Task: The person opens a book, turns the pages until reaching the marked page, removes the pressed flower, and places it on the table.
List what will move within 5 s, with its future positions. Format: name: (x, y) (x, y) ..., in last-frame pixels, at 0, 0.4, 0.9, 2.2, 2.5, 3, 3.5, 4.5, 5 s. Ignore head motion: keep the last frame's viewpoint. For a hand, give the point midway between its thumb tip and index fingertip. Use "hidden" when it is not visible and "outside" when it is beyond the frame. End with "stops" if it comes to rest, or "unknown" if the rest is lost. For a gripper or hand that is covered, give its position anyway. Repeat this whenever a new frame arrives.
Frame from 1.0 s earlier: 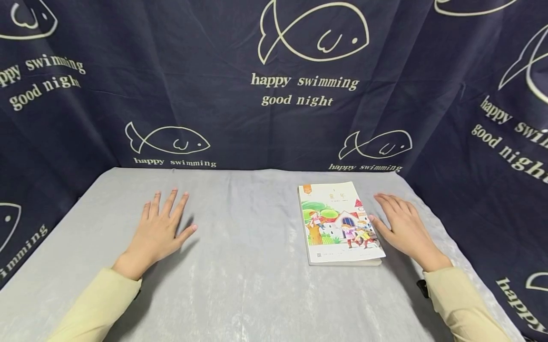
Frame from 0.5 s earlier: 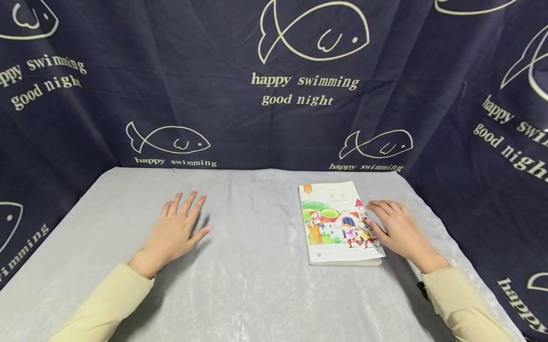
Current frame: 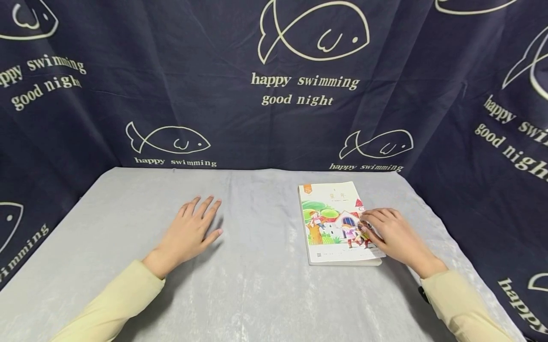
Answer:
left hand: (225, 216) (232, 219) (243, 224) (262, 232) (267, 235) (276, 240) (284, 242) (305, 236) (318, 227)
right hand: (368, 225) (367, 231) (363, 242) (369, 249) (370, 241) (374, 231) (373, 213) (348, 211) (334, 215)

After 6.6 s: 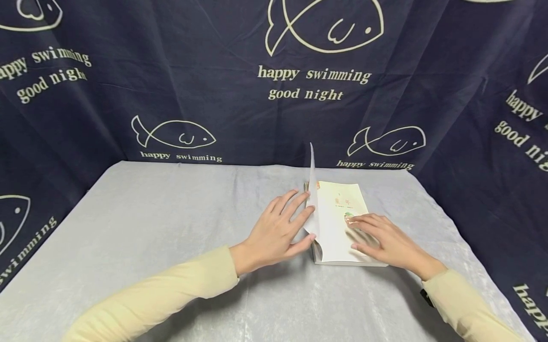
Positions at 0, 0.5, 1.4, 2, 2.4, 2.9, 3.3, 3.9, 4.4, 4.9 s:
illustrated paperback book: (337, 219) (335, 219) (327, 217) (323, 219) (321, 220) stops
left hand: (318, 222) (310, 226) (292, 232) (288, 237) (286, 241) (288, 249) (295, 252) (310, 252) (325, 256) (332, 252)
right hand: (357, 237) (364, 249) (372, 248) (380, 240) (383, 238) (385, 236) (385, 231) (381, 223) (377, 217) (376, 214)

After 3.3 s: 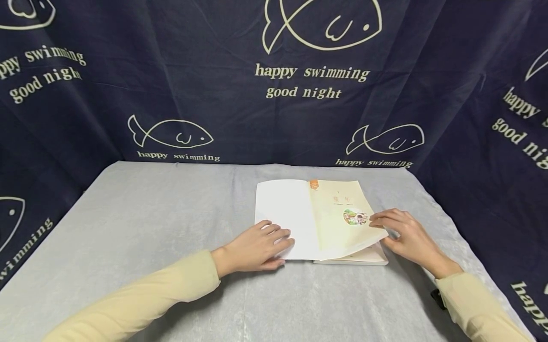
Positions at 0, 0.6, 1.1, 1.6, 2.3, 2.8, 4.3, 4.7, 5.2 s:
left hand: (293, 252) (308, 252) (324, 256) (330, 252) (329, 247) (332, 236) (331, 232) (329, 235) (327, 236)
right hand: (384, 231) (380, 223) (376, 216) (375, 213) (378, 210) (373, 226) (367, 252) (370, 250) (373, 246)

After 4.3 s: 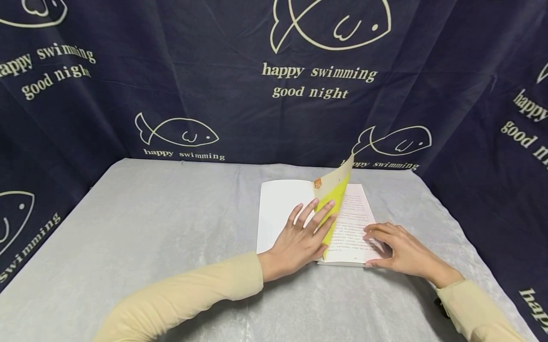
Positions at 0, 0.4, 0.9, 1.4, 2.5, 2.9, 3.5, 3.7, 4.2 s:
left hand: (336, 233) (334, 235) (332, 237) (331, 240) (328, 250) (331, 254) (331, 251) (330, 250) (334, 242)
right hand: (372, 253) (374, 252) (378, 247) (384, 243) (384, 227) (383, 222) (383, 218) stops

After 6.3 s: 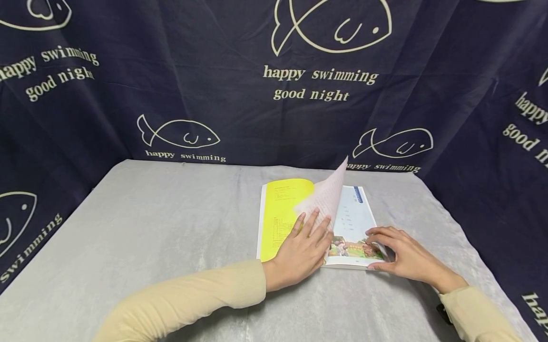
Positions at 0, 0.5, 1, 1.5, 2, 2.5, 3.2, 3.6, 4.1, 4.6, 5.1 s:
right hand: (373, 258) (375, 257) (380, 248) (384, 242) (384, 236) (382, 226) (380, 218) (381, 216) (382, 224) (376, 239) (372, 251)

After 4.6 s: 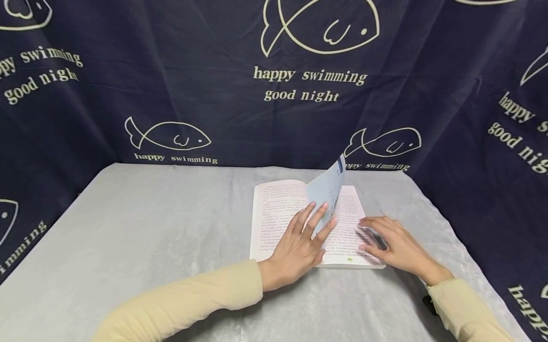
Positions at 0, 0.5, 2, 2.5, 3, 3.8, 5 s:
left hand: (334, 237) (332, 239) (321, 245) (321, 246) (322, 247) (327, 249) (331, 239)
right hand: (368, 238) (365, 250) (373, 246) (374, 242) (378, 235) (374, 221) (375, 219)

